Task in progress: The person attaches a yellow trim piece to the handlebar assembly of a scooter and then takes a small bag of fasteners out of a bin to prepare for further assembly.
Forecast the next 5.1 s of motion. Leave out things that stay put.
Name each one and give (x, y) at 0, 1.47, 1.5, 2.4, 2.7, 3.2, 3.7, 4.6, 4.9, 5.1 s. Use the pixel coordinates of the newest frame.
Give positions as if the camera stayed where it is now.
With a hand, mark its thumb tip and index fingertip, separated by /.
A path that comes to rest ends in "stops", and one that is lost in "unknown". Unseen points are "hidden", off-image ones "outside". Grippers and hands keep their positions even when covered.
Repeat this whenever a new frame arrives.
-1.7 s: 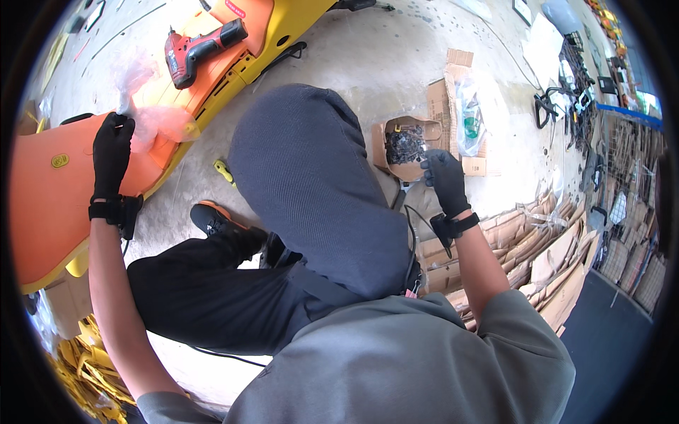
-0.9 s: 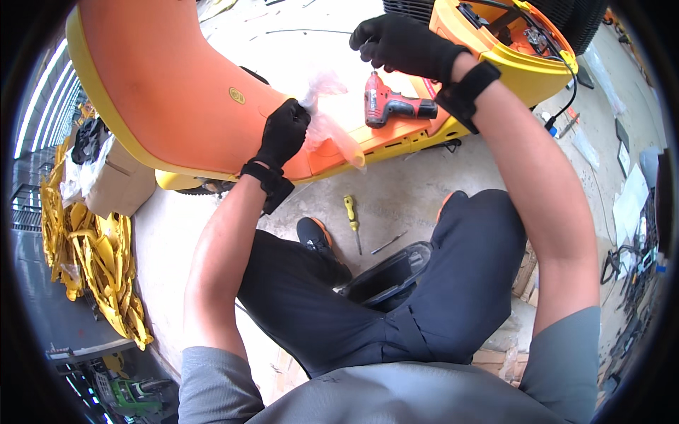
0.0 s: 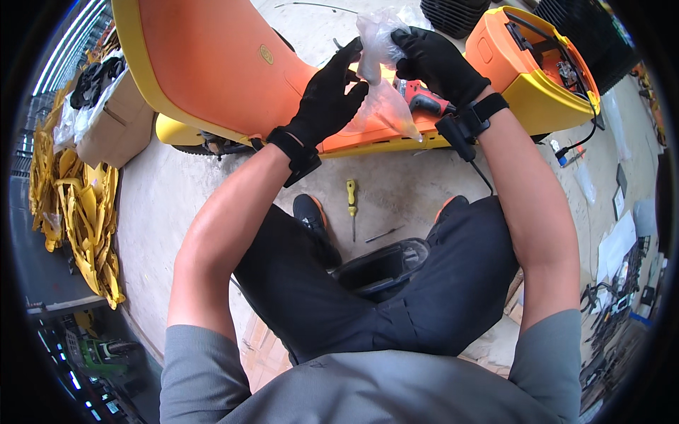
clear plastic bag of orange parts: (380, 79) (379, 144) (377, 145) (388, 140) (370, 134) (377, 118) (363, 135) (366, 128) (374, 122) (383, 119)
left hand: (366, 86)/(359, 45) (357, 76)/(354, 83) (358, 77)/(354, 85) (360, 76)/(352, 84) (353, 72)/(351, 69) (361, 69)/(361, 51) (349, 80)/(346, 82) (352, 80)/(338, 85) (348, 80)/(345, 77) (344, 77)/(342, 70)
right hand: (394, 35)/(391, 50) (364, 85)/(366, 75) (364, 85)/(367, 75) (364, 81)/(362, 75) (363, 74)/(365, 66) (381, 71)/(382, 65) (361, 87)/(365, 80) (355, 82)/(352, 76) (353, 73)/(350, 62) (349, 66)/(353, 51)

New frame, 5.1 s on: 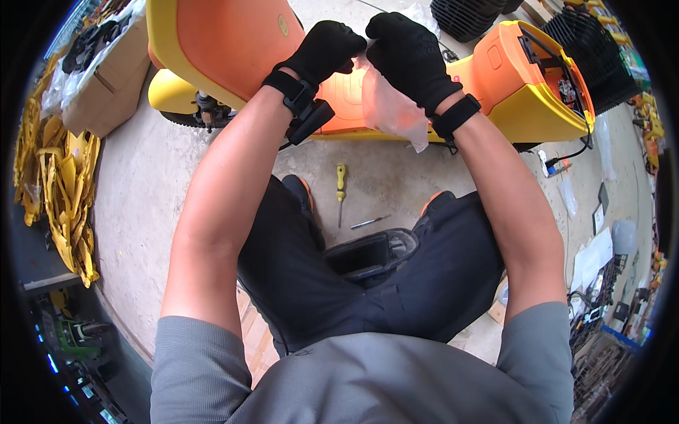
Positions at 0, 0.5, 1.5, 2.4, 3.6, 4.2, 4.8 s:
clear plastic bag of orange parts: (390, 106) (371, 116) (356, 110) hidden outside outside outside
left hand: (356, 61)/(355, 53) (374, 57)/(364, 59) (344, 56)/(335, 59) (393, 62)/(381, 59) (335, 34)/(337, 26) (321, 62)/(328, 55) (388, 85)/(392, 69)
right hand: (367, 50)/(373, 36) (381, 70)/(382, 62) (361, 69)/(368, 56) (361, 49)/(367, 44) outside outside (400, 3)/(410, 4)

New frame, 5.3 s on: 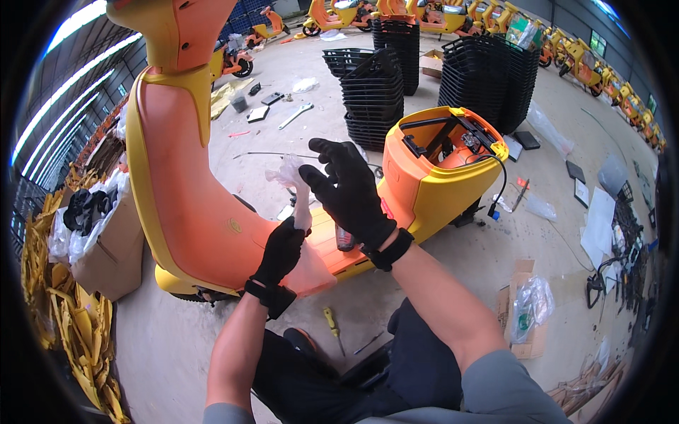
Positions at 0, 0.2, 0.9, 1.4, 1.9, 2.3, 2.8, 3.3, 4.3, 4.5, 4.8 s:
clear plastic bag of orange parts: (302, 217) (290, 224) (299, 244) (309, 226) (313, 221) (323, 241) (324, 239) (293, 207) (305, 220) (297, 225) (301, 242)
left hand: (302, 232)/(307, 228) (295, 237)/(297, 235) (304, 240)/(301, 242) (309, 239)/(310, 237) (315, 232)/(315, 229) (322, 230)/(323, 218) (311, 221)/(309, 221) (305, 218)/(307, 218) (292, 214)/(301, 220) (287, 217)/(292, 218) (262, 216)/(268, 218)
right hand: (304, 171)/(315, 147) (459, 162)/(478, 84) (515, 256)/(526, 224) (562, 232)/(573, 201) (515, 300)/(544, 201) (322, 230)/(312, 210) (313, 228)/(312, 218) (314, 229)/(308, 218) (319, 230)/(315, 222) (315, 245)/(309, 236) (344, 279)/(333, 274)

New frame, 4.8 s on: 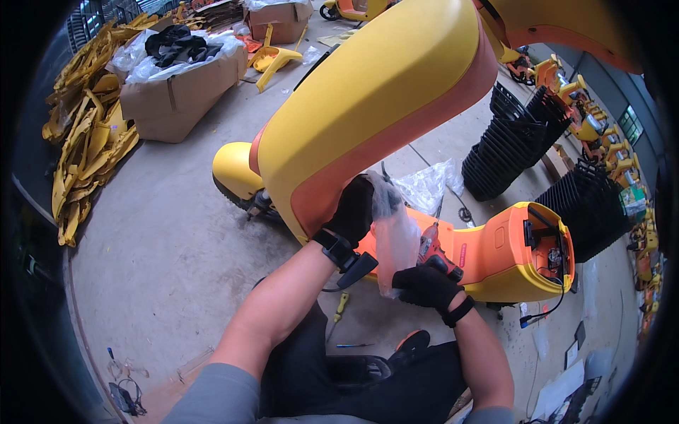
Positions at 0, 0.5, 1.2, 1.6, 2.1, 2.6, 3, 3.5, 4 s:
clear plastic bag of orange parts: (396, 238) (394, 252) (413, 251) (414, 258) (422, 241) (409, 243) (412, 272) (419, 256) (431, 238)
left hand: (384, 191)/(386, 196) (389, 192)/(385, 193) (381, 221)/(378, 225) (404, 230)/(405, 235) (398, 211)/(399, 208) (399, 210)/(404, 208) (417, 211)/(426, 223) (393, 236)/(385, 213) (404, 217)/(379, 211)
right hand: (400, 293)/(394, 282) (398, 249)/(416, 225) (455, 241)/(451, 236) (452, 243)/(459, 249) (399, 263)/(400, 253) (425, 233)/(427, 219) (413, 258)/(418, 234) (454, 232)/(447, 227) (478, 231)/(470, 230)

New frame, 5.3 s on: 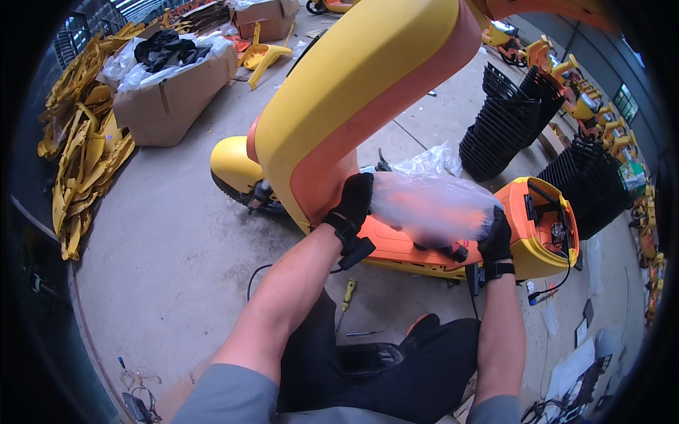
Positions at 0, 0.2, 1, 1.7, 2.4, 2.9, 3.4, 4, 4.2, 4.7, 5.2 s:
clear plastic bag of orange parts: (433, 207) (444, 219) (415, 220) (414, 215) (403, 219) (397, 229) (398, 234) (398, 221) (400, 220) (396, 225) (395, 218)
left hand: (383, 179)/(386, 191) (405, 184)/(403, 199) (386, 187)/(384, 191) (394, 166)/(383, 162) (406, 251)/(404, 242) (370, 258)/(376, 245) (372, 227)/(369, 227) (367, 245)/(365, 240) (378, 246)/(378, 240) (373, 259)/(378, 246) (373, 260)/(377, 251)
right hand: (485, 220)/(488, 209) (503, 215)/(495, 208) (471, 211)/(484, 203) (407, 248)/(418, 213) (405, 253)/(403, 228) (397, 271)/(397, 253) (427, 250)/(418, 246) (434, 245)/(425, 243) (436, 247)/(427, 244) (403, 244)/(397, 240) (395, 238)/(387, 230)

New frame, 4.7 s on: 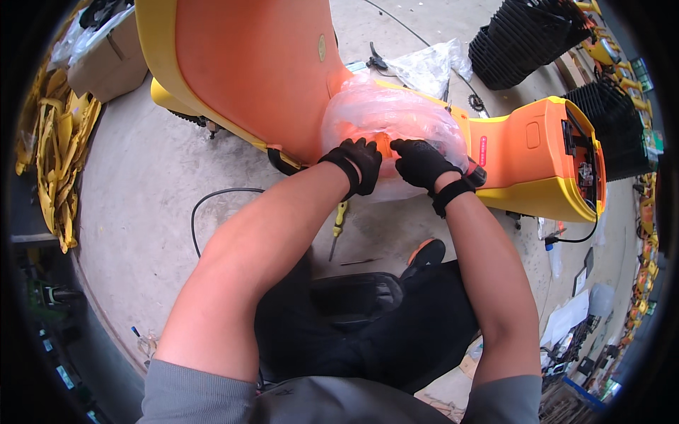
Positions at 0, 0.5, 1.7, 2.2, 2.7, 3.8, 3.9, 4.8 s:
flat orange plastic strip: hidden hidden (399, 127) (403, 129) (373, 135) stops
left hand: (363, 177)/(370, 159) (364, 178)/(368, 166) (366, 187)/(372, 178) (368, 183)/(372, 173) (370, 183)/(373, 174) (369, 187)/(370, 176) (368, 188)/(370, 178) (368, 193)/(371, 182)
right hand: (400, 157)/(392, 151) (390, 148)/(380, 139) (400, 130)/(397, 131) (408, 119)/(401, 119) (409, 137)/(395, 129) (401, 128)/(399, 122) (401, 131)/(396, 124) (400, 136)/(398, 135)

